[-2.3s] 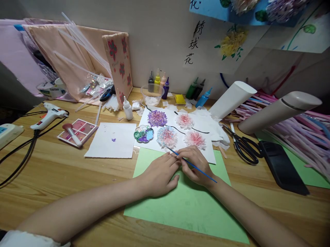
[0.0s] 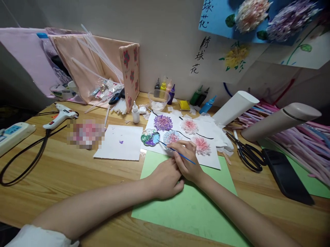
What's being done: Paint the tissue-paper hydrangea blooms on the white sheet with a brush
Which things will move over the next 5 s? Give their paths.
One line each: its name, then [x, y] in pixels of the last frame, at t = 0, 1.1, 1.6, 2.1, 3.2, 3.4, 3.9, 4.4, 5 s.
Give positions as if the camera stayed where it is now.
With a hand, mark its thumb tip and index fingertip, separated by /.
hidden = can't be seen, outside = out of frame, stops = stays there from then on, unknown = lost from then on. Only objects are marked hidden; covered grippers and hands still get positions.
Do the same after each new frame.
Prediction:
thin blue paintbrush: [177, 152] [206, 157] [203, 163] [206, 161] [199, 160] [200, 160] [203, 160] [202, 159] [204, 163]
left hand: [185, 181]/[187, 171] [185, 180]/[191, 164] stops
right hand: [176, 153]/[167, 147] [201, 156]/[194, 151] [194, 159]/[187, 156] [198, 158]/[191, 154] [193, 158]/[187, 154] [194, 158]/[188, 154] stops

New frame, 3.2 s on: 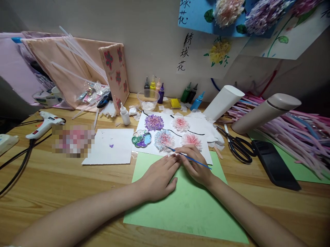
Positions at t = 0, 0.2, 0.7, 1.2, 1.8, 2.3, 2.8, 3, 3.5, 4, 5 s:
thin blue paintbrush: [189, 158] [189, 158] [193, 158] [191, 157] [194, 161] [166, 153] [162, 151] [163, 151] [164, 153] [166, 153] [193, 158]
left hand: [178, 179]/[184, 162] [178, 179]/[184, 163] [177, 179]/[184, 161] [177, 179]/[183, 161] [177, 180]/[183, 162] [176, 181]/[177, 173] [174, 181]/[177, 174] [174, 182]/[176, 174] [175, 182]/[176, 175] [175, 182]/[177, 175] [177, 179]/[184, 162]
right hand: [183, 157]/[176, 153] [184, 157]/[177, 153] [187, 156]/[179, 151] [187, 155]/[179, 152] [187, 158]/[180, 153] [164, 154]/[156, 149] [160, 151]/[152, 146] [161, 152]/[153, 145] [162, 153]/[153, 148] [165, 155]/[159, 151] [191, 158]/[183, 155]

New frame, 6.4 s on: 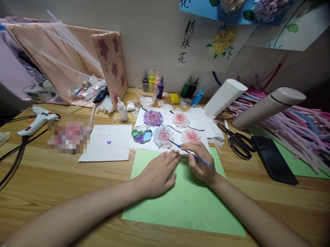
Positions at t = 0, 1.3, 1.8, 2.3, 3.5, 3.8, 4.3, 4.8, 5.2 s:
thin blue paintbrush: [191, 154] [198, 155] [196, 156] [199, 154] [166, 146] [165, 144] [164, 143] [166, 146] [167, 147]
left hand: [176, 175]/[183, 157] [176, 175]/[183, 158] [176, 175]/[183, 159] [176, 175]/[183, 159] [176, 177]/[178, 165] stops
right hand: [189, 155]/[180, 150] [195, 155]/[186, 151] [194, 156]/[186, 152] [197, 153]/[189, 150] [165, 144]/[159, 144] [164, 144]/[157, 142] [163, 143]/[156, 141] [165, 147]/[158, 144] [167, 149]/[159, 145]

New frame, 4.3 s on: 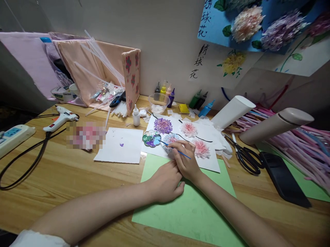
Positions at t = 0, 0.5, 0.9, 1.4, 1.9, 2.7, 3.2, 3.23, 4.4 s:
thin blue paintbrush: [175, 150] [177, 153] [179, 154] [214, 162] [206, 162] [208, 165] [208, 164] [208, 164] [208, 161]
left hand: [186, 185]/[186, 175] [185, 185]/[187, 174] [184, 184]/[188, 175] [185, 183]/[192, 166] stops
right hand: [175, 149]/[168, 147] [177, 153]/[170, 151] [178, 156]/[171, 152] [216, 162]/[207, 162] [205, 162]/[198, 160] [206, 164]/[198, 163] [205, 163]/[198, 162] [205, 163]/[198, 162] [207, 160]/[199, 159]

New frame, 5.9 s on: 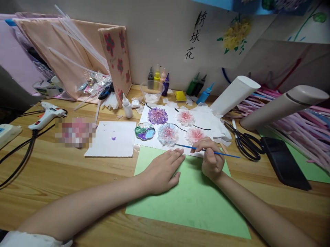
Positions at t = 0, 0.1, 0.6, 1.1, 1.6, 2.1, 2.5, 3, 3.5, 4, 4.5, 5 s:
thin blue paintbrush: [206, 150] [205, 151] [201, 150] [200, 151] [203, 152] [200, 153] [205, 157] [205, 157] [202, 154] [200, 153] [195, 149] [197, 147]
right hand: [208, 149]/[196, 153] [205, 149]/[194, 153] [202, 148]/[192, 152] [199, 149]/[189, 153] [203, 151]/[193, 153] [199, 152]/[190, 155] [203, 155]/[193, 156] [203, 156]/[192, 156] [200, 153]/[190, 155] [199, 153]/[189, 152] [195, 149]/[185, 149] [199, 148]/[189, 148]

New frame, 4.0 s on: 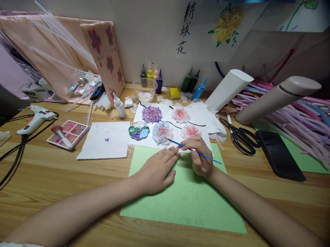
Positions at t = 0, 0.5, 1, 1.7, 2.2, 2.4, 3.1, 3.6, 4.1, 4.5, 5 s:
thin blue paintbrush: [193, 151] [188, 147] [190, 145] [196, 145] [178, 127] [156, 128] [192, 134] [203, 147] [199, 145] [200, 147] [195, 145]
left hand: [175, 171]/[182, 155] [176, 171]/[183, 155] [175, 172]/[183, 155] [174, 172]/[182, 155] [175, 173]/[180, 157] [175, 174]/[178, 163] [174, 174]/[180, 155] stops
right hand: [193, 151]/[182, 151] [188, 147]/[178, 147] [192, 146]/[183, 146] [196, 147]/[187, 146] [177, 125]/[167, 132] [153, 125]/[151, 134] [193, 134]/[184, 134] [198, 146]/[194, 145] [196, 145]/[191, 144] [197, 146]/[191, 146] [193, 146]/[187, 143]

